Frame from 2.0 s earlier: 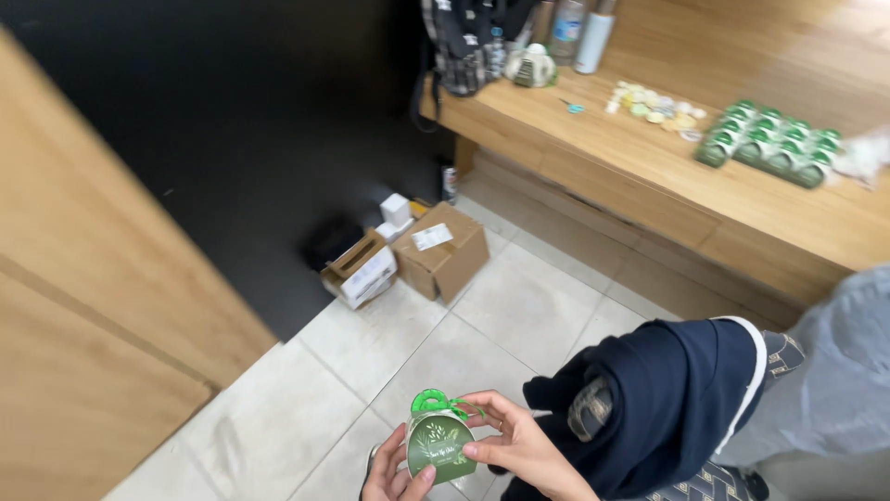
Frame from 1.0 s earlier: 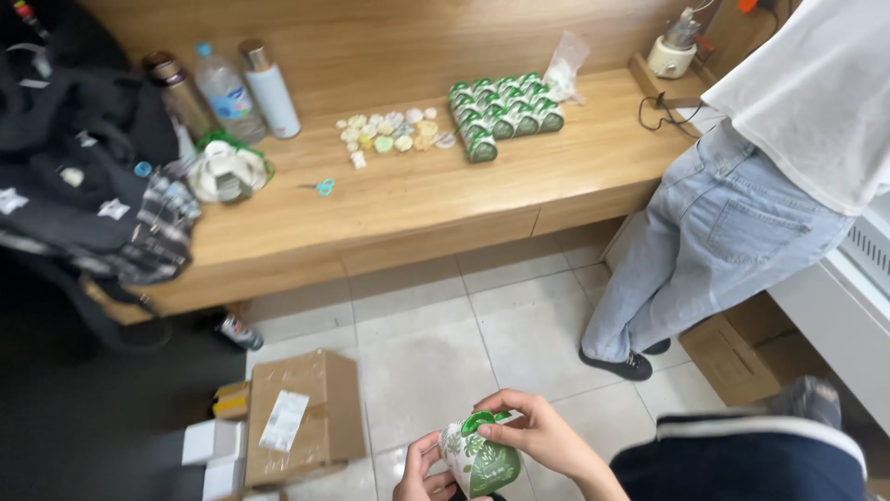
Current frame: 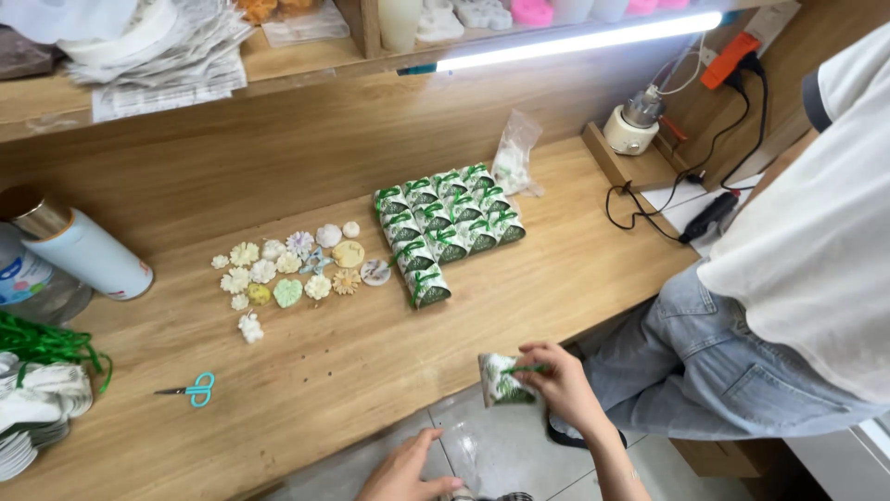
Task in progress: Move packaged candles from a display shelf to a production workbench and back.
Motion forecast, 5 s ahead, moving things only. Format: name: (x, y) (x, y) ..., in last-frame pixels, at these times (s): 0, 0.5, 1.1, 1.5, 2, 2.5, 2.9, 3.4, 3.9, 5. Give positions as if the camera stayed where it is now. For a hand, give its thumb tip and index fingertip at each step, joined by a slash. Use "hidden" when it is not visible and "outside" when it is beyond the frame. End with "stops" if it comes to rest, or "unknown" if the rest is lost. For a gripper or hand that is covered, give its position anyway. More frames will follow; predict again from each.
green and white candle gift box with ribbon: (506, 379) (481, 240) (457, 226) (446, 227) hidden hidden hidden hidden hidden hidden
left hand: (459, 485)/(436, 431) (407, 406)/(380, 393) (420, 375)/(391, 378) (427, 389)/(402, 391) outside outside outside outside unknown
right hand: (520, 377)/(521, 369) (489, 240)/(487, 233) (464, 223)/(461, 218) (437, 257)/(423, 242) (362, 414)/(338, 416) outside outside outside unknown

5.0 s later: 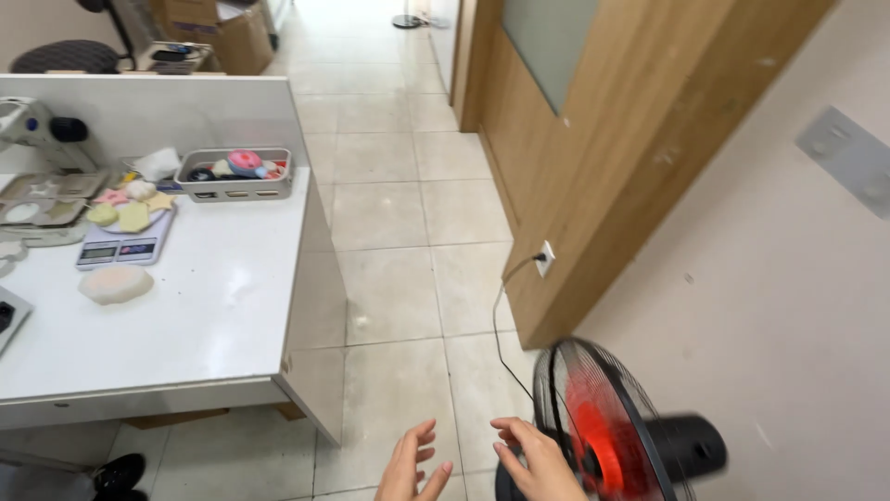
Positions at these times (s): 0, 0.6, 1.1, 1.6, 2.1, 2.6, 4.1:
left hand: (451, 459)/(429, 421) (415, 306)/(408, 295) (395, 192)/(398, 198) (392, 127)/(393, 137) (384, 49)/(381, 50) (394, 10)/(392, 7) outside
right hand: (497, 444)/(496, 423) (466, 281)/(467, 272) (457, 179)/(458, 173) (434, 87)/(434, 86) (424, 45)/(425, 46) (435, 6)/(436, 8) outside

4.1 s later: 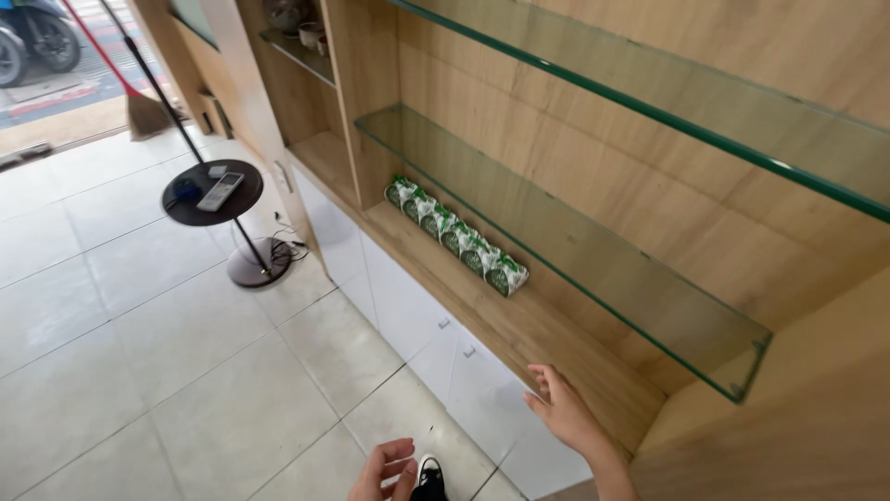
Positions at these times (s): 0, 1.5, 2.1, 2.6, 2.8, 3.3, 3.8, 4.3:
green and white candle gift box with ribbon: (508, 276) (534, 185) (482, 374) (551, 462) outside outside outside outside
left hand: (412, 457)/(406, 443) (505, 267)/(518, 233) (483, 398)/(502, 406) unknown
right hand: (525, 392)/(532, 368) (564, 209)/(559, 215) (517, 331)/(515, 334) outside outside outside outside outside

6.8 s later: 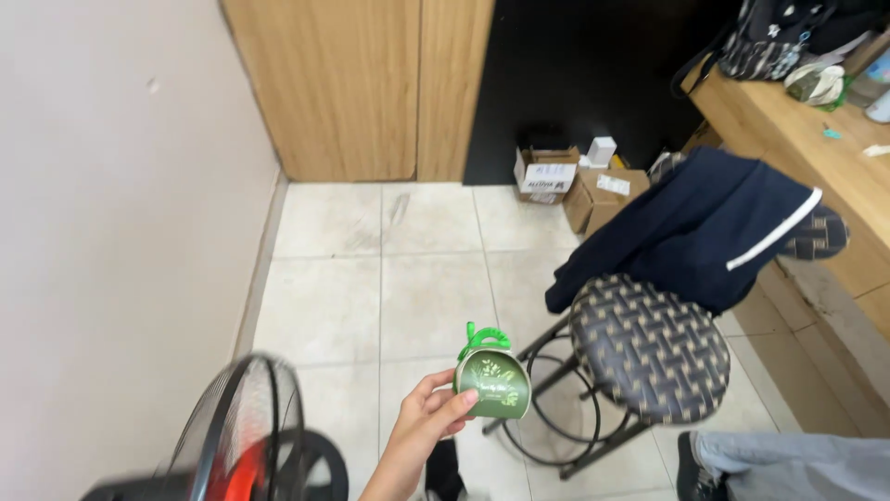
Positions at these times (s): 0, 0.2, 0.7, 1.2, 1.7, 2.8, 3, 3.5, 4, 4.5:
green and white candle gift box with ribbon: (491, 380) (490, 299) (497, 191) (542, 120) (638, 95) outside outside outside outside outside
left hand: (471, 391)/(463, 372) (468, 320)/(461, 314) (476, 223)/(476, 228) (521, 151)/(524, 161) (605, 130)/(607, 140) (844, 175)/(863, 204) outside outside outside outside
right hand: (830, 424)/(827, 410) (643, 322)/(641, 309) (536, 204)/(521, 203) (556, 142)/(561, 148) (658, 107)/(663, 117) outside outside outside outside outside

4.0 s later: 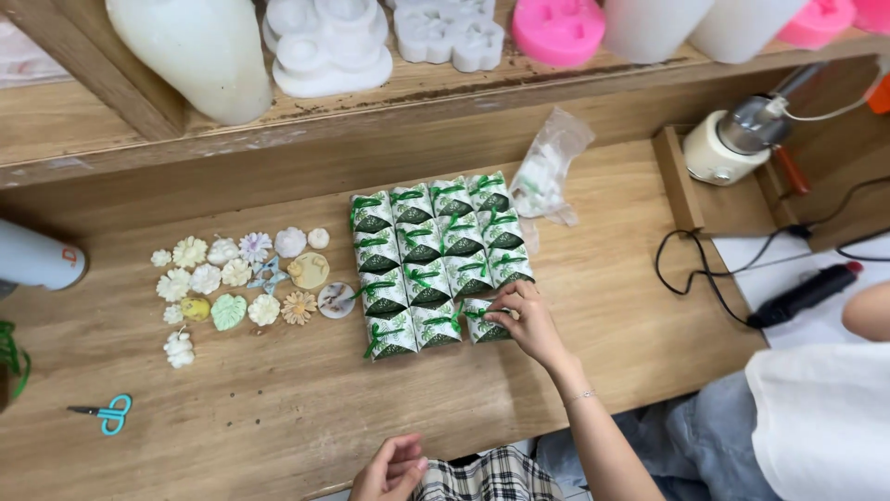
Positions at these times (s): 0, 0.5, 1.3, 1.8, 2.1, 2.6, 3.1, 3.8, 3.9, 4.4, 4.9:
green and white candle gift box with ribbon: (485, 320) (473, 309) (440, 340) hidden hidden hidden hidden hidden hidden hidden hidden
left hand: (422, 463)/(417, 440) (435, 461)/(423, 443) outside outside outside outside outside unknown
right hand: (487, 317)/(493, 309) (478, 314)/(479, 308) (325, 450)/(309, 441) outside outside outside outside unknown

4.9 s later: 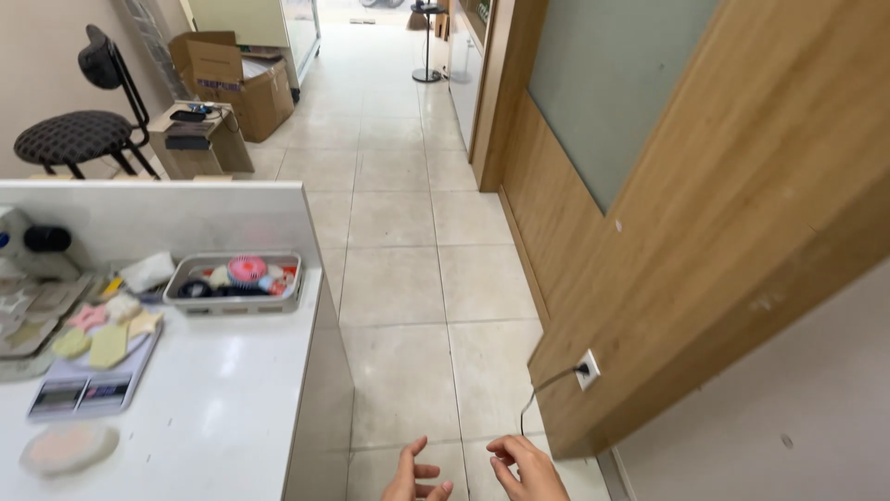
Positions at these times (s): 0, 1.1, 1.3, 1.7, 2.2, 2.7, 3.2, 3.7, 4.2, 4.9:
left hand: (446, 477)/(417, 442) (422, 188)/(393, 180) (416, 154)/(397, 148) (427, 103)/(419, 103) (447, 81)/(437, 77) (436, 55)/(433, 54) (434, 22)/(435, 23) (448, 7)/(451, 9) outside outside
right hand: (495, 460)/(492, 448) (448, 163)/(448, 164) (440, 135)/(440, 136) (449, 89)/(449, 91) (466, 68)/(466, 70) (458, 44)/(459, 47) (458, 16)/(459, 19) (470, 10)/(473, 13) (492, 19)/(500, 22) (517, 20)/(520, 23)

